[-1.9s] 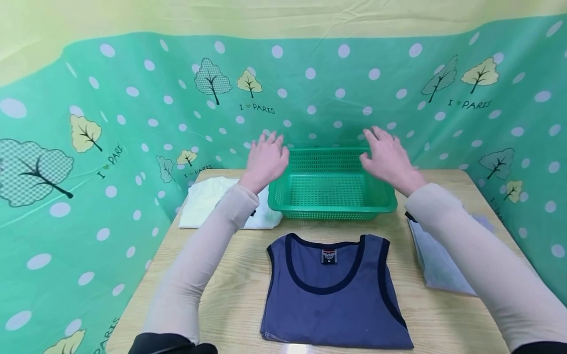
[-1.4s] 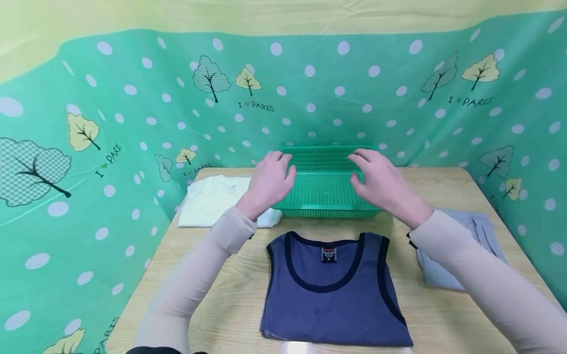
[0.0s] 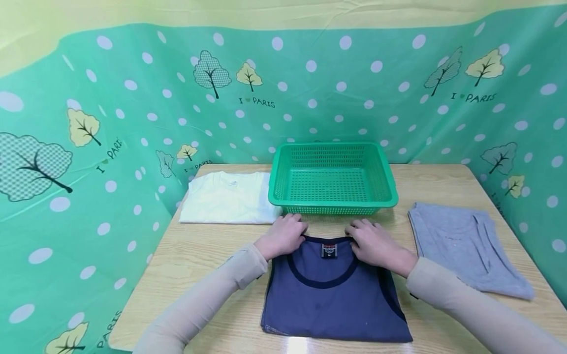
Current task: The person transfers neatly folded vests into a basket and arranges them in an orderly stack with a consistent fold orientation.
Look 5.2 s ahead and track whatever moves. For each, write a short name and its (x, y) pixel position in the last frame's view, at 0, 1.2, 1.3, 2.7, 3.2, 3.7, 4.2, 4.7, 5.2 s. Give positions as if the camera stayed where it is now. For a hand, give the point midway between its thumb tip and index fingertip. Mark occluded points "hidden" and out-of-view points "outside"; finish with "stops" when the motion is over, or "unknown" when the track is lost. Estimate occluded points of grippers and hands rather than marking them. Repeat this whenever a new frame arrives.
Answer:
left hand: (301, 238) (294, 239) (290, 240) (279, 246) (283, 247) (285, 248) (291, 242) (286, 248) (282, 239)
right hand: (347, 240) (353, 239) (352, 236) (375, 259) (379, 266) (378, 270) (377, 261) (373, 257) (374, 253)

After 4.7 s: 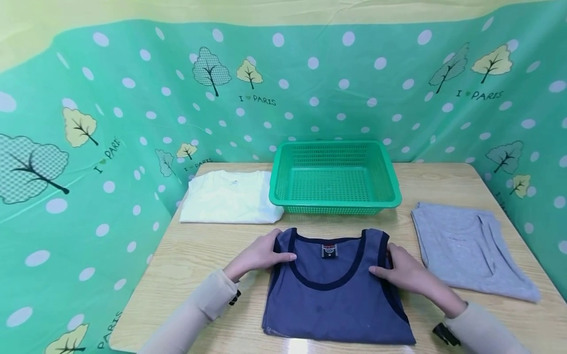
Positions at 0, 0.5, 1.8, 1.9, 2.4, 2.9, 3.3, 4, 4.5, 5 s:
folded navy blue vest: (334, 286) (333, 286) (333, 286) (333, 286) (334, 285) (334, 285) (335, 282) (334, 273) stops
left hand: (287, 249) (283, 239) (283, 250) (283, 250) (286, 250) (285, 245) (286, 244) (283, 235) (286, 240) (288, 245)

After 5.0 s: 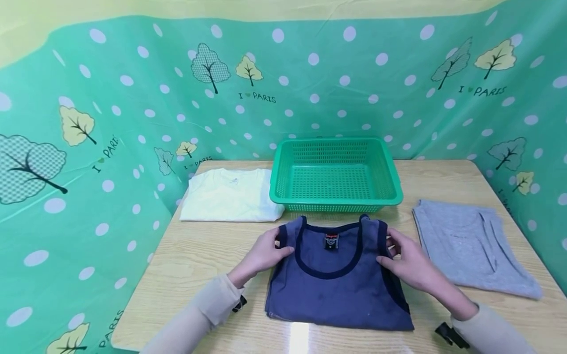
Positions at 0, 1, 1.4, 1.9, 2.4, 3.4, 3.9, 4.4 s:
folded navy blue vest: (336, 272) (335, 253) (335, 242) (335, 225) (334, 212) (335, 188) (334, 175) (334, 163)
left hand: (289, 244) (283, 221) (283, 211) (283, 194) (280, 181) (284, 156) (284, 144) (283, 132)
right hand: (374, 249) (381, 229) (384, 218) (384, 202) (382, 187) (382, 164) (380, 149) (380, 138)

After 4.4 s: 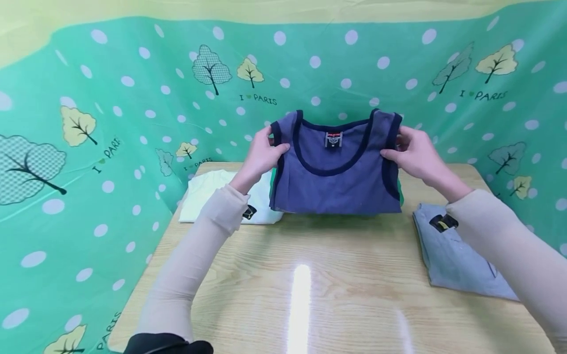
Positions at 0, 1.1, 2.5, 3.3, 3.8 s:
left hand: (284, 134) (286, 129) (289, 147) stops
right hand: (381, 141) (376, 135) (371, 148) (365, 157) (366, 153)

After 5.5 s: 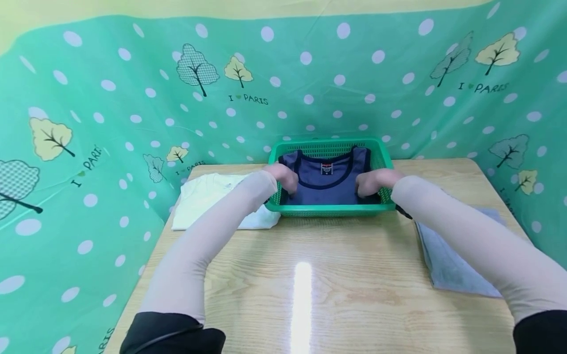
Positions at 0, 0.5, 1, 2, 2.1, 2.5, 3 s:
left hand: (287, 191) (286, 200) (292, 168) (292, 166) (294, 167) (293, 175) (314, 208)

